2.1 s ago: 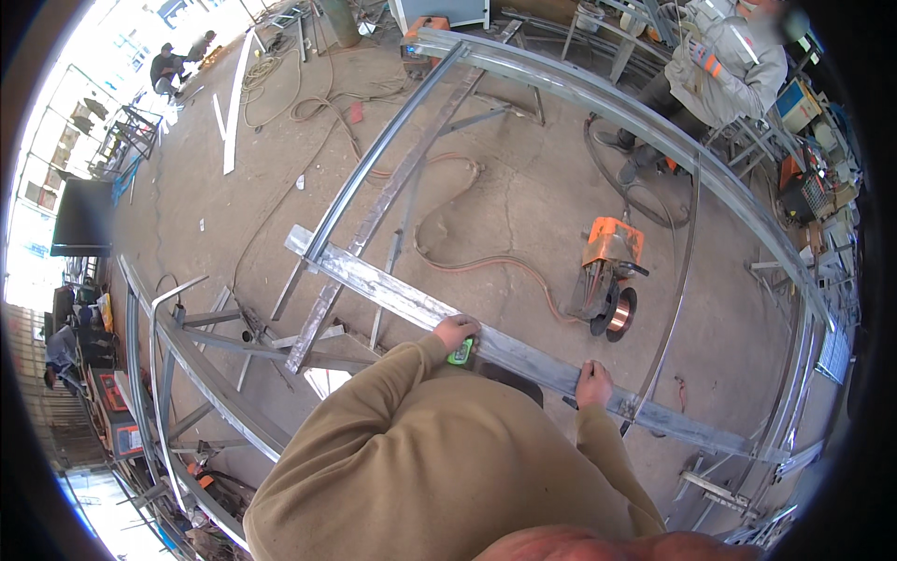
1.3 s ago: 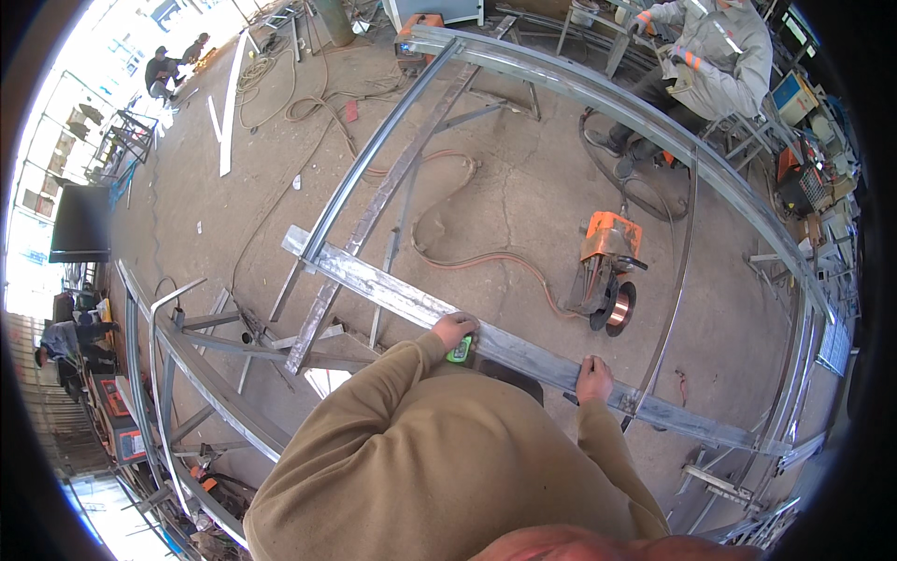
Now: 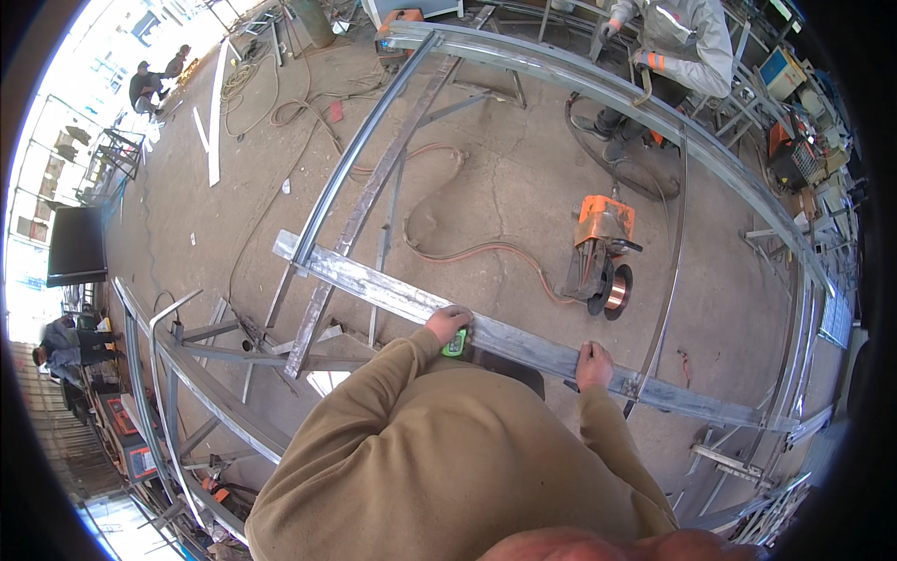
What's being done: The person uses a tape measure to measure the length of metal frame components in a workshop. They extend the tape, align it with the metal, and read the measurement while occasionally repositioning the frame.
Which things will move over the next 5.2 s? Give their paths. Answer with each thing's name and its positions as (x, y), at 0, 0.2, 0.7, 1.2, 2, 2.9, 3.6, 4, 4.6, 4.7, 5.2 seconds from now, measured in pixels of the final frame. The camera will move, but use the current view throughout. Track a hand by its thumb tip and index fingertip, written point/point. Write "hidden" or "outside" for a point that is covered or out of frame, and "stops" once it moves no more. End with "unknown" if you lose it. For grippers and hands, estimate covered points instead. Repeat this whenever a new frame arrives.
green tape measure: (455, 342) (454, 343) (450, 343) (449, 342) (449, 342) (448, 343) (444, 344) (438, 344) (410, 348) stops
left hand: (469, 317)/(472, 318) (470, 317)/(472, 318) (467, 316)/(469, 319) (465, 315)/(468, 317) (464, 315)/(468, 316) (464, 315)/(467, 317) (459, 315)/(461, 318) (453, 314)/(455, 317) (420, 313)/(416, 327) (424, 317)/(410, 324) (431, 329)/(412, 327)
right hand: (587, 345)/(589, 347) (587, 345)/(589, 347) (585, 346)/(587, 349) (585, 345)/(586, 348) (585, 345)/(586, 349) (584, 345)/(585, 348) (580, 347)/(581, 350) (576, 348)/(578, 350) (585, 363)/(590, 357) stops

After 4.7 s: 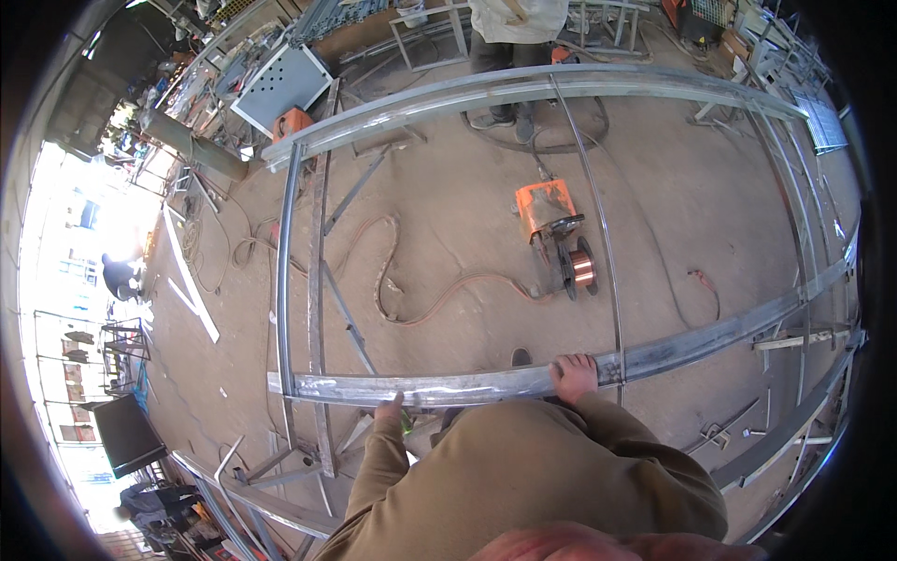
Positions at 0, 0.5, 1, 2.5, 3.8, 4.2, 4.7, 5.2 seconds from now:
left hand: (401, 392)/(397, 401) (411, 399)/(399, 403) (413, 399)/(402, 402) (425, 384)/(416, 381) stops
right hand: (554, 369)/(559, 361) (554, 367)/(558, 361) (556, 363)/(561, 359) (560, 345)/(566, 337) (553, 340)/(561, 333) (568, 339)/(576, 333) stops

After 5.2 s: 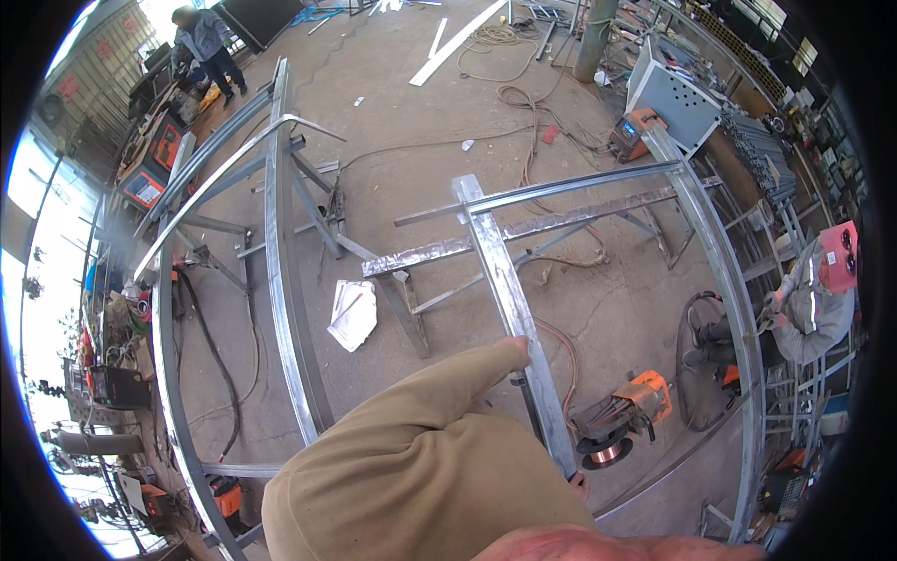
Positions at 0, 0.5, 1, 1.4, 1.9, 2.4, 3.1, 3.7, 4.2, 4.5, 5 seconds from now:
left hand: (529, 361)/(522, 348) (527, 361)/(523, 347) (525, 362)/(515, 348) (518, 359)/(508, 350) (510, 356)/(498, 347) (507, 354)/(498, 347) (501, 351)/(492, 343) (505, 352)/(494, 345) stops

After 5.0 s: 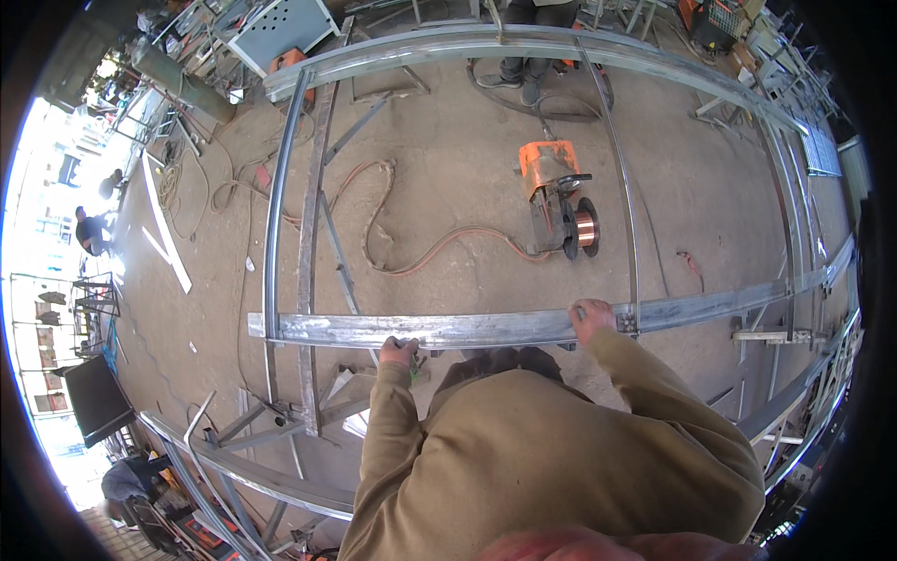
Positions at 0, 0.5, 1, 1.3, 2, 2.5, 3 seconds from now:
green tape measure: (415, 365) (415, 366) (414, 370) (415, 368) (494, 304) (505, 301) (503, 299)
left hand: (418, 340)/(405, 349) (416, 340)/(404, 349) (413, 344)/(402, 346) (421, 336)/(416, 343) (477, 283)/(477, 276) (484, 294)/(484, 285) (487, 298)/(482, 279)
right hand: (573, 310)/(578, 307) (573, 310)/(579, 307) (574, 310)/(580, 309) (571, 312)/(577, 307) (486, 321)/(490, 282) (500, 313)/(500, 281) (499, 310)/(496, 298)

